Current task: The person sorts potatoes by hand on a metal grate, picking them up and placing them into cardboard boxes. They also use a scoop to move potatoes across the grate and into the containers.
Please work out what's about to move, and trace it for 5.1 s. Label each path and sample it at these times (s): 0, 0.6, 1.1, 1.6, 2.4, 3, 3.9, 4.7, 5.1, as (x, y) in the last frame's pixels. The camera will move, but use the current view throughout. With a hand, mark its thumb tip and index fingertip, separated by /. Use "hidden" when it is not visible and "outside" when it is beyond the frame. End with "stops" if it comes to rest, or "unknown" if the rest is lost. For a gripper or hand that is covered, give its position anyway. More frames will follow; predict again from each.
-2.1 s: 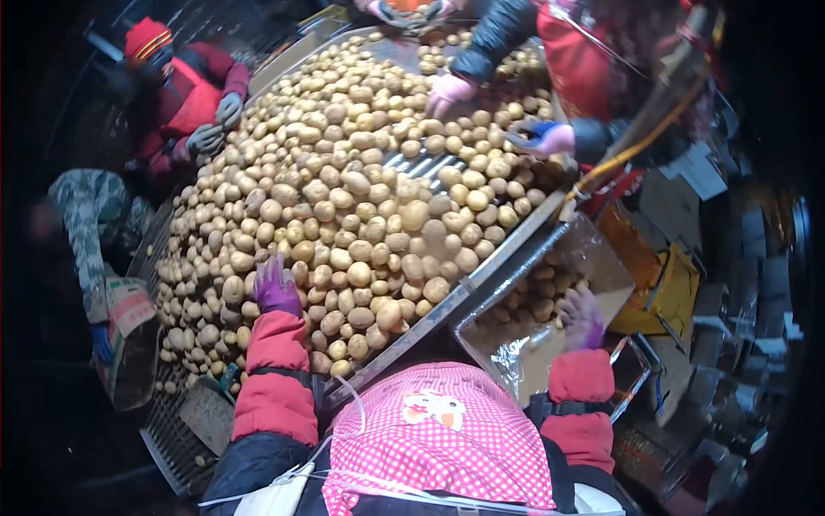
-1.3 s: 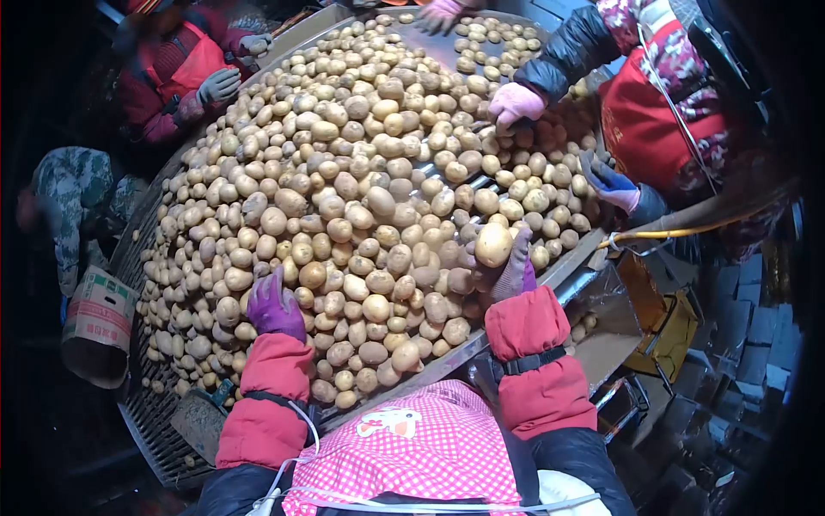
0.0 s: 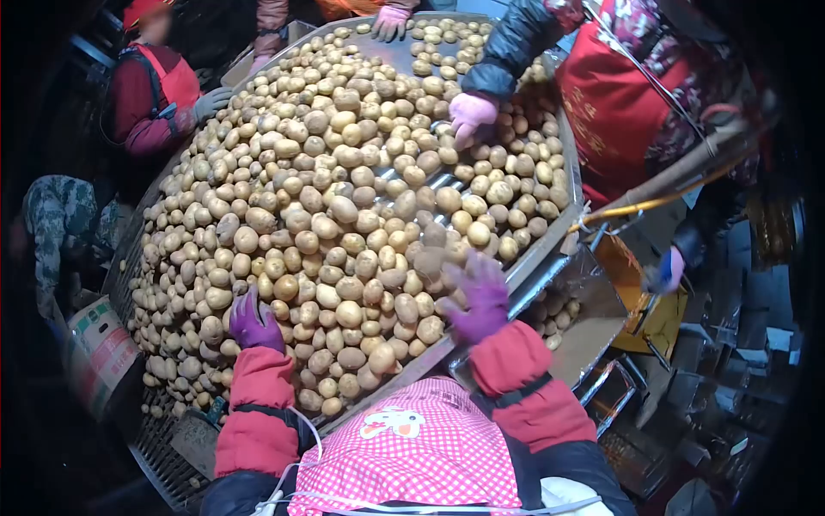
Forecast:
pale round potato: hidden hidden hidden (500, 186) (546, 338) hidden hidden hidden hidden
right hand: (447, 303)/(453, 266) (500, 217)/(523, 192) (494, 214)/(496, 197) (496, 193)/(505, 168) (552, 324)/(556, 313) (428, 290)/(413, 252) (418, 289)/(421, 278) (403, 241)/(391, 228) (395, 201)/(385, 168)

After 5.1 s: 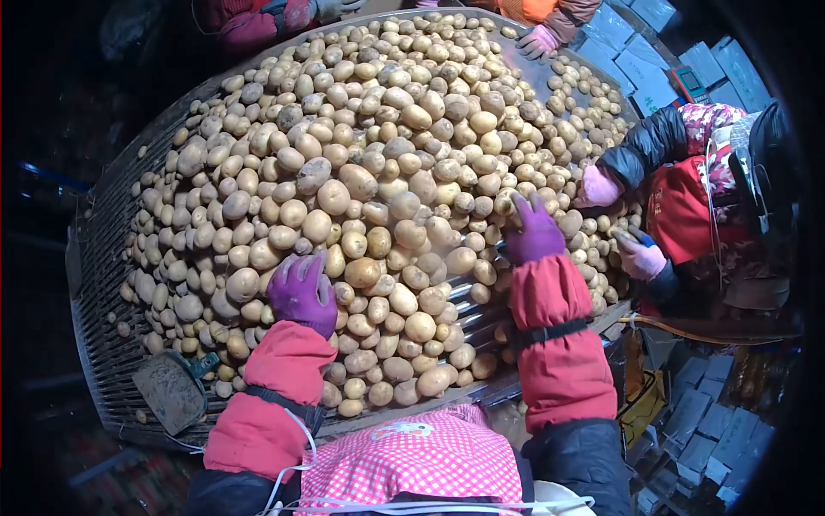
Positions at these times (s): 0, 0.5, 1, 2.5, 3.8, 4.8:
tan potato: (508, 204) (591, 330) hidden hidden hidden hidden
left hand: (327, 279)/(326, 251) (327, 279)/(326, 252) (327, 279)/(326, 253) (321, 278)/(325, 250) (319, 396)/(316, 370) (311, 378)/(311, 359)
right hand: (512, 234)/(516, 197) (594, 335)/(585, 326) (502, 262)/(503, 238) (568, 476)/(571, 470) (491, 330)/(495, 304) (508, 329)/(512, 321)

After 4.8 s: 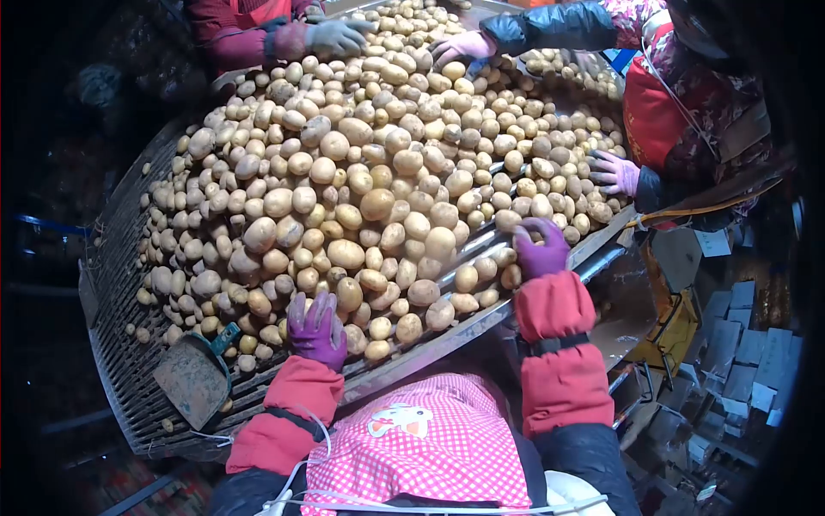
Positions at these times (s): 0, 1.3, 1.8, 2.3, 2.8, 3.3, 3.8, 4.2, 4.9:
pair of small potatoes: hidden hidden (563, 296) (576, 398) (587, 407) hidden hidden hidden hidden
right hand: (517, 231)/(519, 224) (480, 237)/(472, 208) (588, 302)/(574, 279) (584, 409)/(592, 391) (599, 403)/(598, 391) (570, 449)/(568, 444) (542, 339)/(555, 320) (417, 257)/(409, 227) (375, 230)/(364, 196)

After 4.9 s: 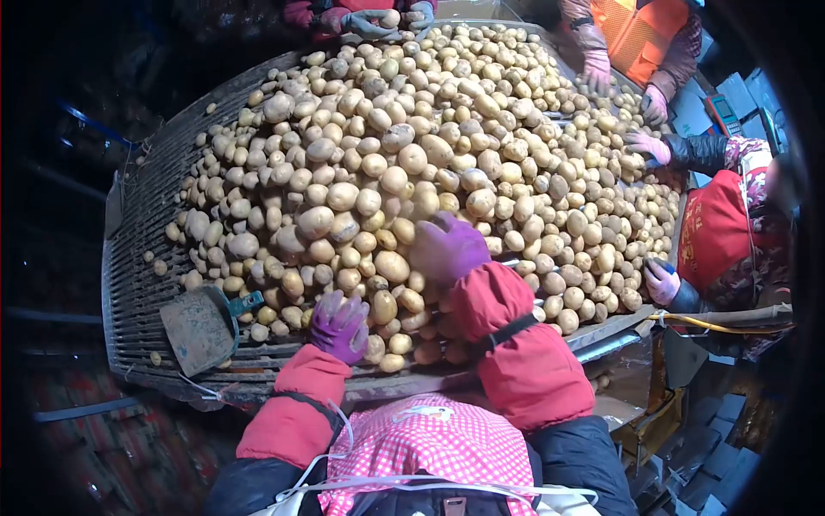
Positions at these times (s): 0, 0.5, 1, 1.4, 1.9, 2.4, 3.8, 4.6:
golden oval potato: hidden (549, 295) (602, 453) hidden hidden hidden hidden hidden
beige oval potato: hidden hidden hidden hidden hidden hidden (560, 193) (601, 288)
left hand: (362, 325)/(368, 306) (364, 327)/(367, 309) (421, 328)/(439, 305) (419, 321)/(435, 297) (403, 316)/(415, 296) (402, 305)/(410, 292) (405, 306)/(412, 289) (412, 304)/(420, 286)
right hand: (429, 255)/(428, 220) (576, 294)/(554, 277) (615, 458)/(607, 443) (615, 398)/(618, 385) (537, 263)/(534, 242) (552, 213)/(548, 196) (562, 174)/(550, 178) (607, 301)/(608, 274)

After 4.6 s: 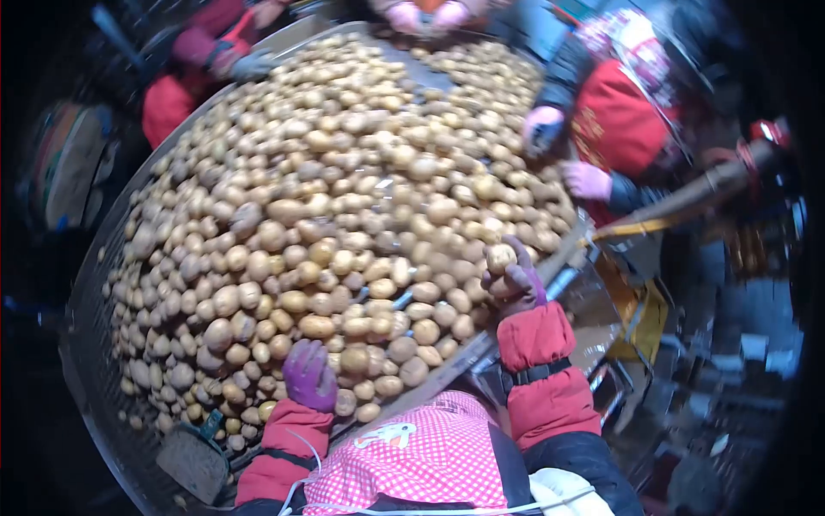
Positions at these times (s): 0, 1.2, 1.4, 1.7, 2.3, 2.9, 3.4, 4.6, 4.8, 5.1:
beige oval potato: (500, 259) (582, 447) (573, 394) hidden hidden hidden hidden hidden hidden hidden
yellow potato: hidden hidden hidden hidden (386, 246) (563, 352) hidden hidden hidden hidden
left hand: (330, 366)/(326, 348) (436, 323)/(446, 301) (438, 334)/(444, 312) (398, 376)/(403, 349) (338, 383)/(336, 361) stops
right hand: (511, 271)/(503, 239) (601, 443)/(588, 435) (599, 393)/(587, 382) (536, 345)/(545, 323) (396, 260)/(388, 221) (582, 334)/(565, 333) (610, 371)/(608, 365) (486, 149)/(473, 148) (489, 186)/(482, 178) (483, 217)/(475, 206)

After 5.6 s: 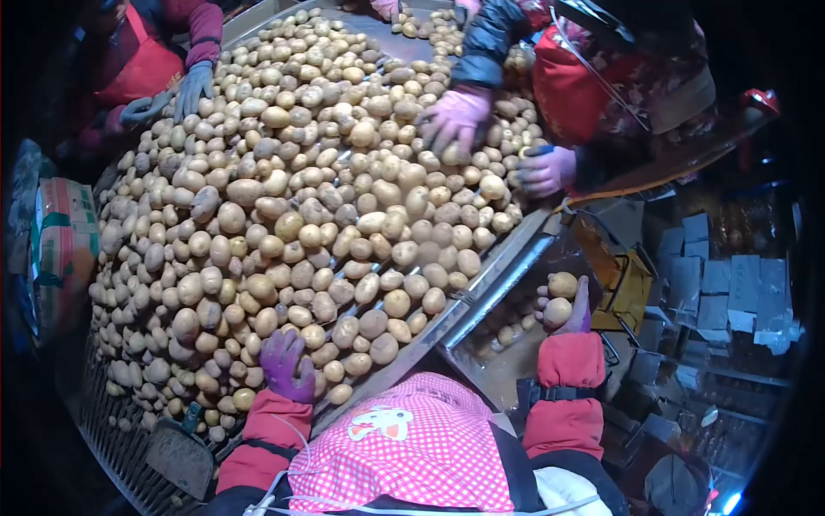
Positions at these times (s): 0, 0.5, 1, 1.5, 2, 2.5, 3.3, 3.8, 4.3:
round tan potato: (562, 285) (571, 311) (584, 390) hidden hidden hidden hidden hidden hidden
large golden potato: hidden hidden hidden hidden hidden hidden (357, 306) (426, 339) (520, 393)
left hand: (305, 361)/(301, 341) (308, 361)/(302, 339) (309, 360)/(303, 340) (308, 361)/(303, 340) (335, 383)/(333, 359) (374, 337)/(381, 310) (352, 328)/(346, 292) (434, 328)/(444, 326) (455, 368)/(477, 372)
right hand: (587, 274)/(554, 276) (592, 308)/(569, 305) (599, 396)/(583, 386) (598, 351)/(589, 339) (380, 290)/(374, 255) (421, 221)/(420, 189) (531, 353)/(540, 338) (487, 403)/(508, 374) (542, 415)/(518, 356)

